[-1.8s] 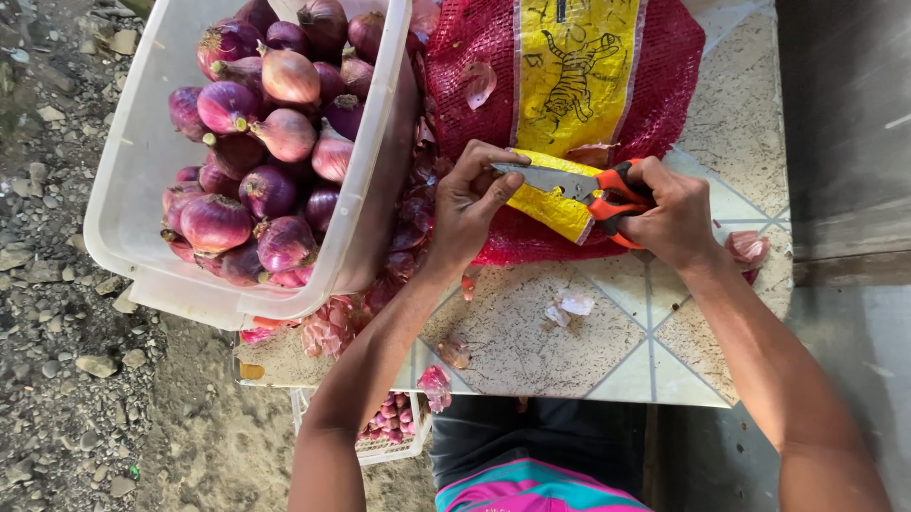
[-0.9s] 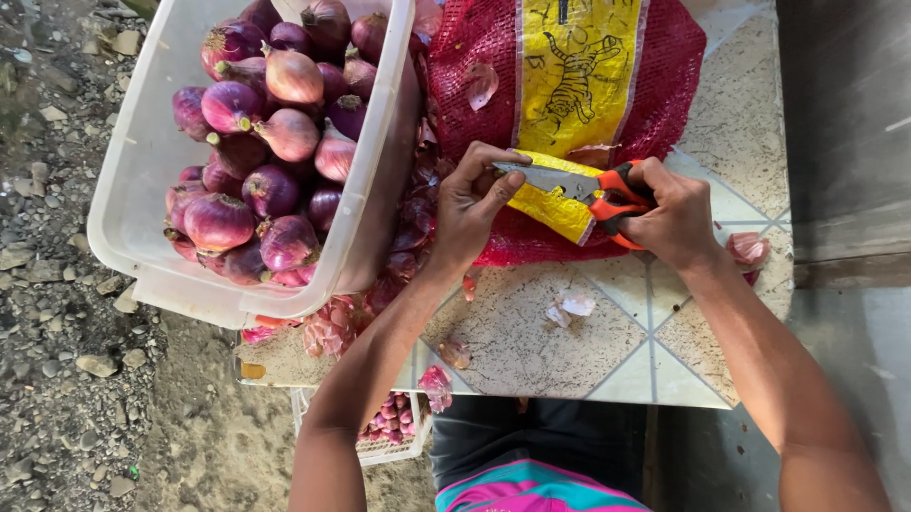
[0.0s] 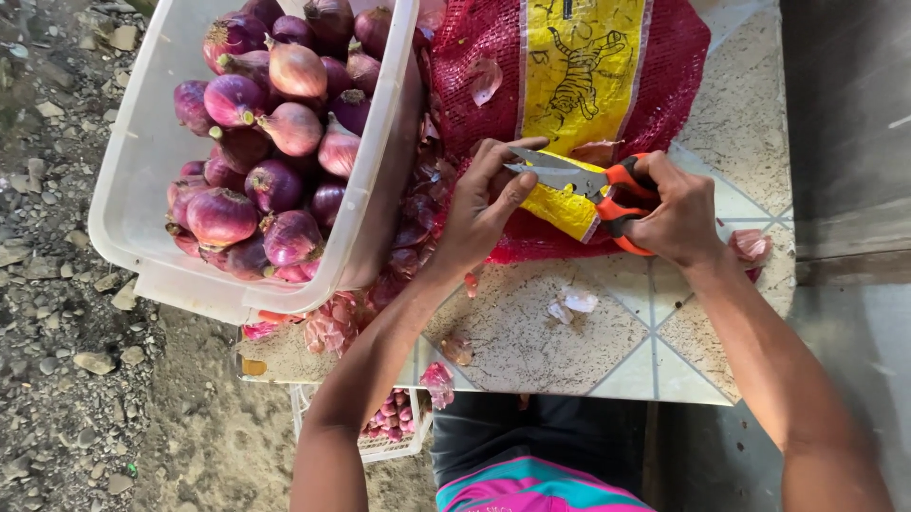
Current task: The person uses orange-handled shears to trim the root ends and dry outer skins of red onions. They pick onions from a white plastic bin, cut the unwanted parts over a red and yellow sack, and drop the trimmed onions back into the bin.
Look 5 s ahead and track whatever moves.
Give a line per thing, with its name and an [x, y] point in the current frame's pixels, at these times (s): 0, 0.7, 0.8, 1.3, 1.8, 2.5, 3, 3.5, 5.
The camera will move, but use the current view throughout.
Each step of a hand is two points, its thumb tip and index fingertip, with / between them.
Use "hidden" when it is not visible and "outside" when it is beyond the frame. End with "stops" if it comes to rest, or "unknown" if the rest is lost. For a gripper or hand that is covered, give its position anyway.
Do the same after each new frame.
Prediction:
left hand: [533, 175]/[541, 138] [528, 174]/[544, 156] [528, 173]/[543, 157] [526, 173]/[542, 159] [534, 177]/[544, 145] [531, 175]/[545, 152] [525, 172]/[540, 160] [537, 184]/[536, 140] [527, 171]/[534, 154]

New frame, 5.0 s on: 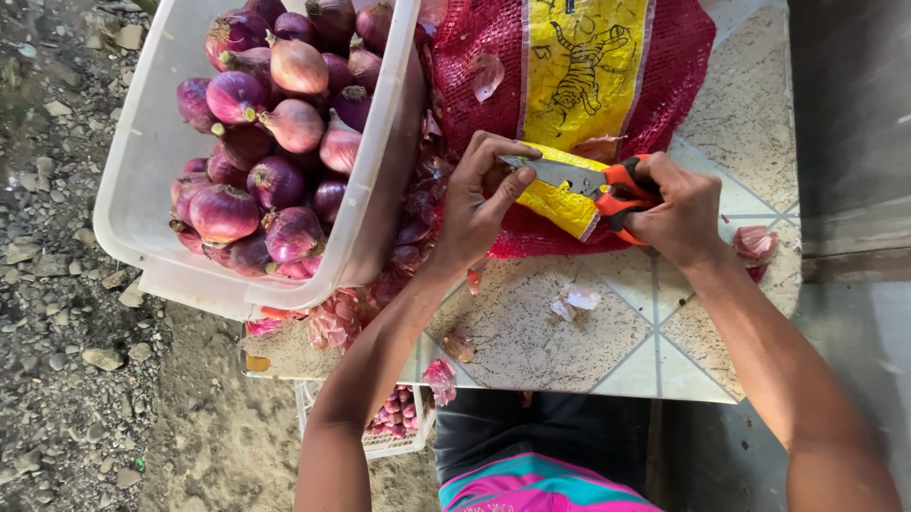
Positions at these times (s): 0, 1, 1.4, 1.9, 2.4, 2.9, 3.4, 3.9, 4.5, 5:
left hand: [528, 167]/[536, 150] [541, 180]/[542, 152] [539, 179]/[538, 158] [535, 175]/[534, 166] [544, 178]/[541, 142] [535, 175]/[548, 154] [534, 171]/[544, 162] [540, 172]/[544, 140] [539, 180]/[544, 159] [534, 171]/[540, 159]

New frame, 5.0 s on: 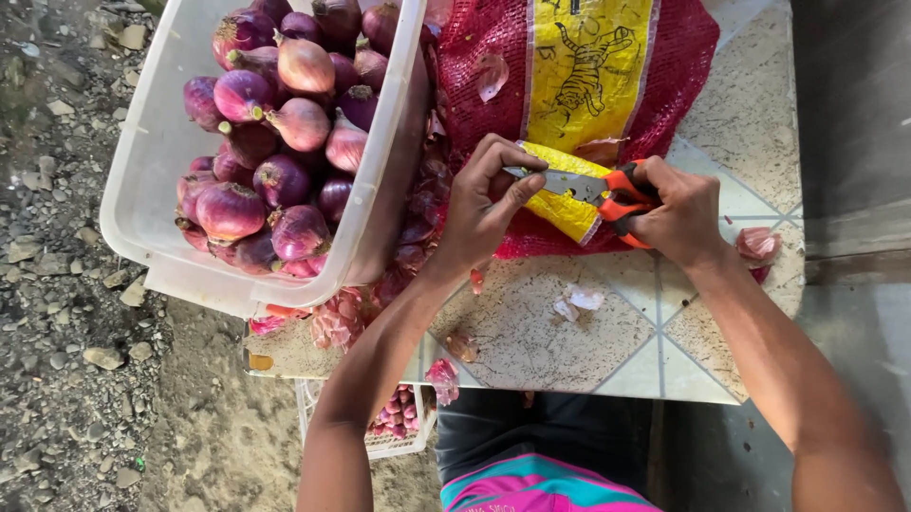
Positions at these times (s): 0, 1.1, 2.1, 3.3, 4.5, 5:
small red onion: [503, 182] [508, 147] [529, 165] [508, 168] [525, 183] [513, 183]
left hand: [539, 172]/[545, 160] [498, 155]/[495, 131] [538, 182]/[545, 128] [532, 181]/[540, 151] [544, 201]/[553, 143] [539, 190]/[549, 162]
right hand: [602, 196]/[629, 188] [621, 188]/[645, 175] [626, 195]/[648, 171] [616, 193]/[631, 177] [627, 198]/[644, 175] [623, 192]/[631, 189]

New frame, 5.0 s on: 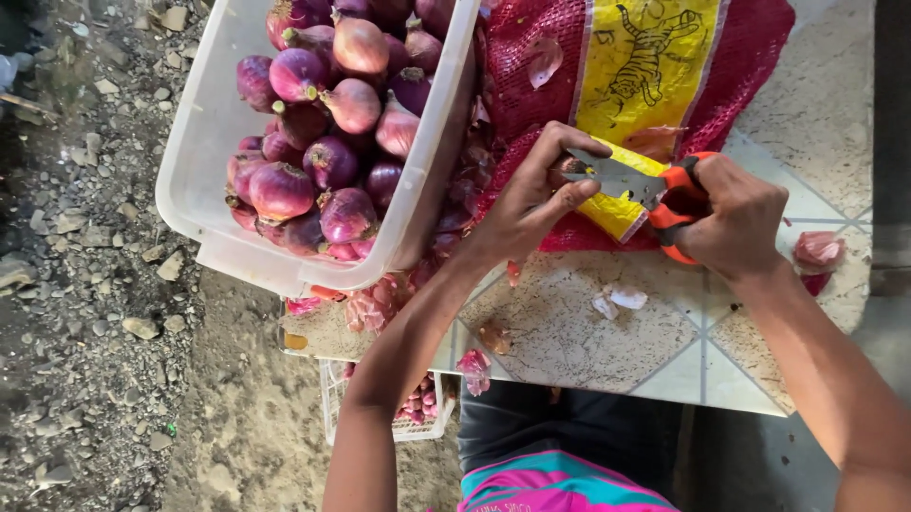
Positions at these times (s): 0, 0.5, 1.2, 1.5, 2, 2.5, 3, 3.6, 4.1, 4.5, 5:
small red onion: [565, 172] [554, 167] [566, 163] [574, 169] [567, 168] [554, 170] [564, 151] [561, 160] [558, 163] [568, 159] [565, 160]
left hand: [593, 181]/[605, 152] [583, 164]/[595, 155] [603, 207]/[605, 133] [603, 196]/[616, 146] [600, 188]/[612, 154] [588, 172]/[596, 163] [611, 199]/[595, 123] [590, 169]/[598, 143] [590, 166]/[595, 147] [599, 179]/[602, 130] [596, 173]/[597, 140]
right hand: [674, 187]/[684, 184] [654, 193]/[680, 195] [663, 195]/[714, 167] [680, 195]/[718, 162] [674, 174]/[695, 179] [649, 192]/[675, 179] [672, 181]/[695, 176] [669, 183]/[688, 179] [659, 178]/[682, 176] [673, 185]/[691, 174] [663, 187]/[679, 174]

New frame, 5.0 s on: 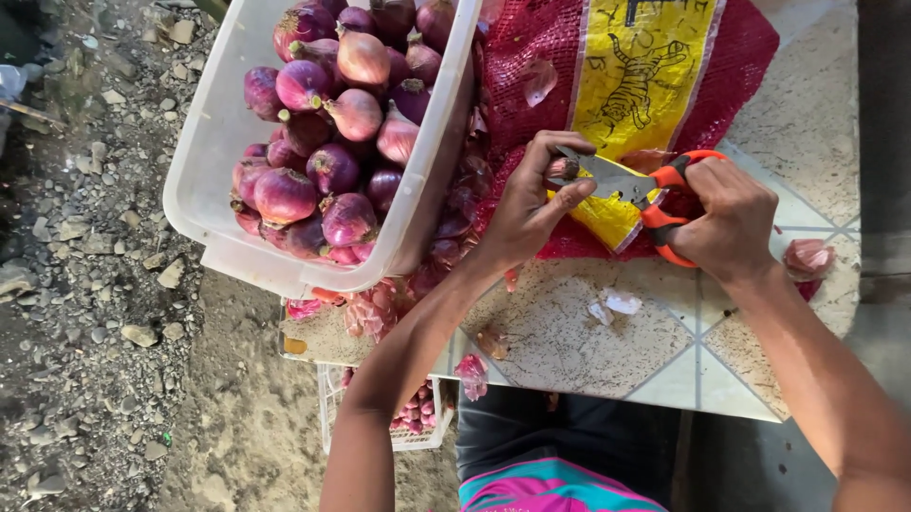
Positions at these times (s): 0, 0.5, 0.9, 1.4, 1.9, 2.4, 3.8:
orange-handled shears: [648, 189] [654, 184] [655, 186] [656, 186] [675, 171] [684, 159] [736, 148]
small red onion: [561, 169] [567, 154] [573, 160] [578, 174] [525, 180] [360, 152] [349, 177]
red and yellow mesh sack: [626, 115] [626, 115] [626, 115] [626, 115] [626, 115] [626, 115] [607, 126]
left hand: [589, 181]/[590, 150] [601, 197]/[580, 121] [591, 183]/[598, 141] [597, 198]/[602, 176] [540, 191]/[527, 131] [428, 167]/[368, 137] [568, 193]/[568, 152]
right hand: [655, 197]/[671, 184] [667, 186]/[693, 185] [671, 190]/[681, 181] [675, 187]/[685, 184] [692, 178]/[702, 187] [700, 165]/[716, 179] [714, 179]/[756, 152]

